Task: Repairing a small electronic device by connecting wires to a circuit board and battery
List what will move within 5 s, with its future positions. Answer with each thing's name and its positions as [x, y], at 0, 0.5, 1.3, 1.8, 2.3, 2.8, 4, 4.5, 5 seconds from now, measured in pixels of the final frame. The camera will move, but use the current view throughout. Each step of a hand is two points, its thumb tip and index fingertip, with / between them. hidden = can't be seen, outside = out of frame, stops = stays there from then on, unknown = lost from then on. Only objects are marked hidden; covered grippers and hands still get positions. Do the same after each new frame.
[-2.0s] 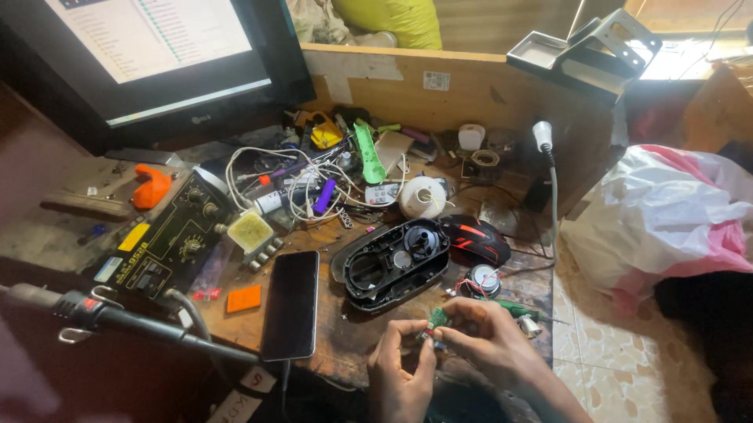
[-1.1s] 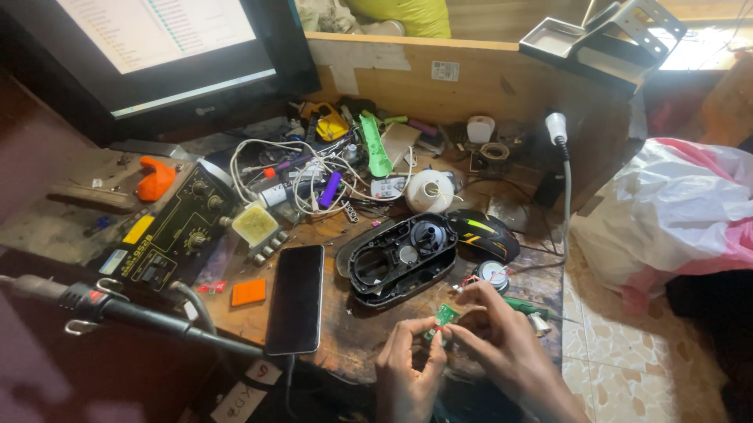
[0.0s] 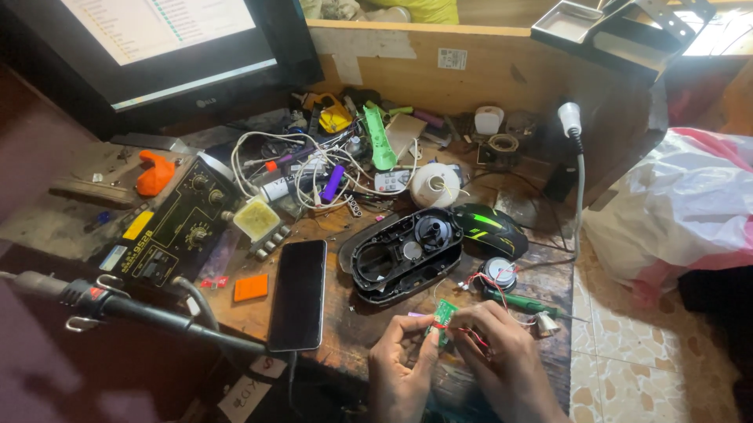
green circuit board wired to a purple battery: [442, 317] [440, 316] [442, 318] [445, 319] [446, 318] [447, 319] [414, 350] stops
smartphone with charging cable: [298, 296] [298, 296] [298, 296] [298, 296] [298, 296] [298, 296] [296, 296] [279, 318] [284, 324]
left hand: [435, 333]/[435, 321] [434, 334]/[435, 322] [439, 337]/[434, 329] [436, 337]/[434, 325] [439, 335]/[434, 326] [440, 336]/[436, 328] [325, 320]/[272, 289] [313, 326]/[211, 290] [316, 328]/[288, 317]
right hand: [452, 334]/[449, 332] [443, 325]/[447, 328] [449, 327]/[449, 329] [451, 329]/[457, 316] [453, 333]/[449, 307] [456, 332]/[453, 306] unknown

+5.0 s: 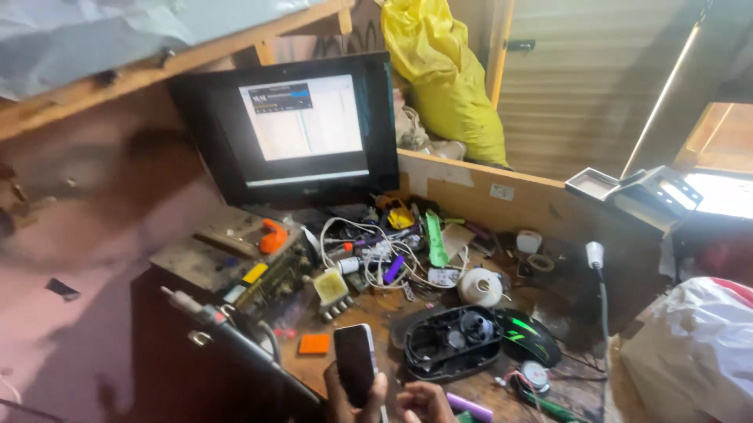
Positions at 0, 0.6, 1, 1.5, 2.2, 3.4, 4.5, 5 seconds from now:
smartphone with charging cable: [358, 370] [361, 379] [363, 382] [366, 380] stops
left hand: [381, 380]/[358, 367] [307, 377]/[347, 357] [329, 373]/[368, 355] [330, 371]/[376, 360] [325, 369]/[357, 353] [316, 372]/[347, 354] [331, 337]/[348, 348] [332, 345]/[344, 361]
right hand: [406, 413]/[409, 389] [385, 377]/[369, 366] [389, 381]/[376, 375] [392, 375]/[377, 374] [392, 374]/[377, 373] stops

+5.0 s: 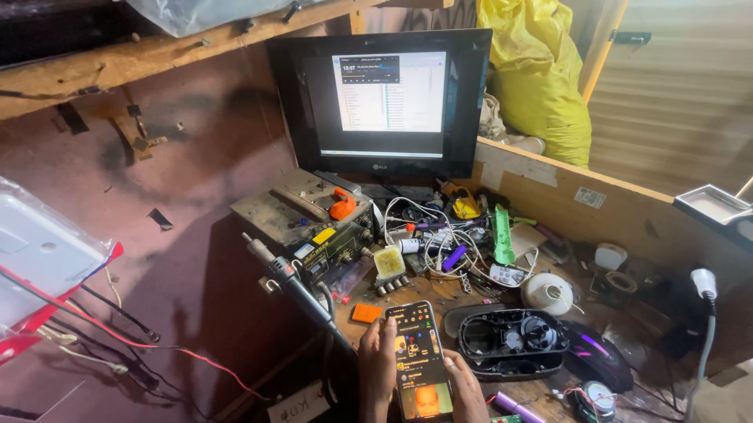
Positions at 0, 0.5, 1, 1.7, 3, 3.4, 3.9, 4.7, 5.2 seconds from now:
left hand: [389, 318]/[398, 335] [383, 327]/[394, 340] [382, 329]/[395, 341] [395, 318]/[400, 337] [383, 325]/[406, 336] [382, 325]/[398, 351] [384, 322]/[406, 346] [415, 341]/[415, 332] [406, 331]/[417, 329]

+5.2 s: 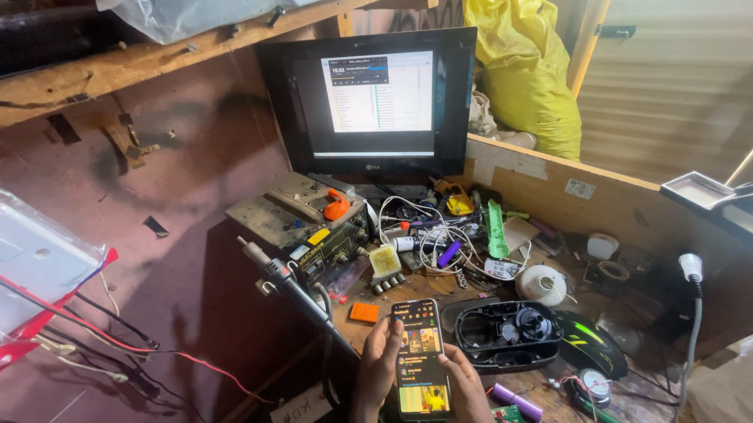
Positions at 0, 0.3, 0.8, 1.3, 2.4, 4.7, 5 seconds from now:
smartphone with charging cable: [421, 358] [422, 358] [421, 358] [420, 358] [422, 358] [413, 318] [413, 318]
left hand: [402, 323]/[412, 322] [395, 330]/[414, 319] [383, 330]/[391, 304] [382, 328]/[389, 300] [388, 326]/[395, 302] [457, 359]/[428, 326] [509, 410]/[513, 401]
right hand: [440, 356]/[430, 347] [441, 354]/[432, 347] [440, 361]/[427, 343] [432, 364]/[428, 344] [428, 365]/[429, 342] outside outside

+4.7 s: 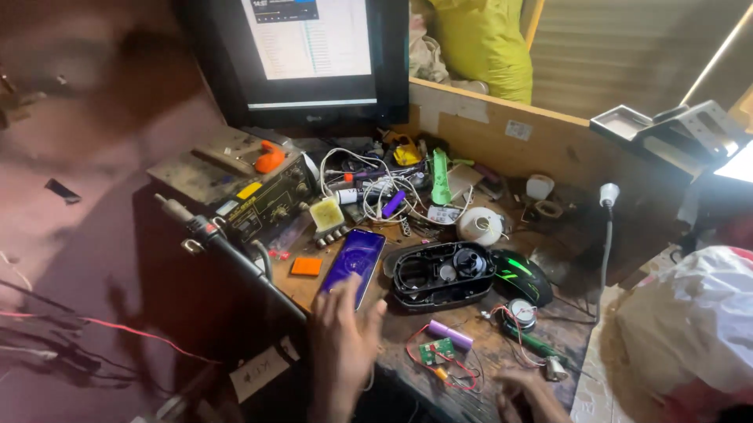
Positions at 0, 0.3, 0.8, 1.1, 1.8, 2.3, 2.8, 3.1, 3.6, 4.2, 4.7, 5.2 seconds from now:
green circuit board wired to a purple battery: [437, 351] [437, 351] [437, 351] [437, 351] [441, 354] [431, 334] [441, 344] [445, 351] [448, 356] [449, 369] [452, 362] [438, 345]
left hand: [381, 302]/[356, 273] [426, 344]/[432, 336] [425, 316]/[430, 309] [430, 335]/[443, 328] [432, 364]/[427, 350] [420, 338]/[416, 342] [429, 343]/[422, 347] [434, 349]/[426, 349] [440, 359]/[430, 351] [428, 354]/[427, 355] [439, 353]/[429, 353] [426, 340]/[434, 316]
right hand: [505, 393]/[488, 381] [523, 395]/[514, 376] [529, 397]/[514, 381] [521, 387]/[501, 377] [508, 391]/[499, 379] outside/[449, 414] [452, 364]/[461, 341] [455, 361]/[459, 354] [458, 366]/[463, 360] [469, 376]/[469, 355] [463, 369]/[464, 359] [449, 369]/[462, 343]

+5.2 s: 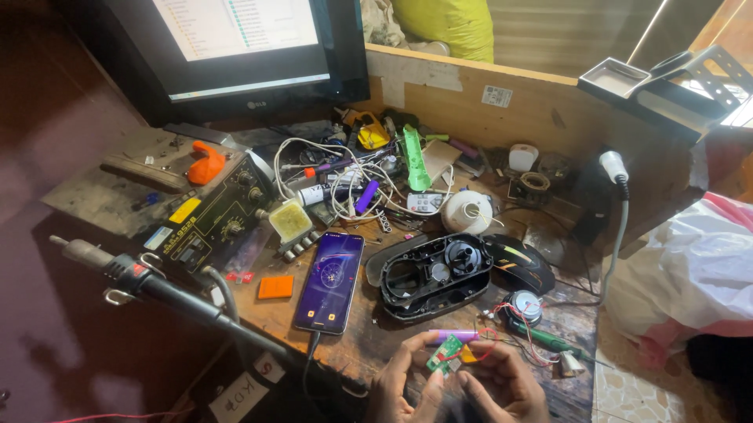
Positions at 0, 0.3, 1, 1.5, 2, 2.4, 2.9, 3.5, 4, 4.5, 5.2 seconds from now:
green circuit board wired to a purple battery: [445, 355] [448, 353] [429, 341] [425, 341] [424, 340] [425, 339] [425, 336] [421, 336] stops
left hand: [441, 372]/[444, 336] [439, 374]/[435, 356] [421, 361]/[420, 348] [418, 361]/[417, 348] [416, 359]/[413, 345] [416, 360]/[414, 343] [416, 358]/[412, 342] [410, 356]/[408, 339] stops
right hand: [461, 381]/[471, 348] [465, 379]/[488, 349] [465, 373]/[460, 357] [459, 363]/[460, 360] [459, 376]/[453, 363] [480, 380]/[475, 372] [474, 379]/[474, 368] [489, 392]/[488, 397] [502, 396]/[495, 393] [480, 385]/[481, 353] [461, 393]/[476, 407]

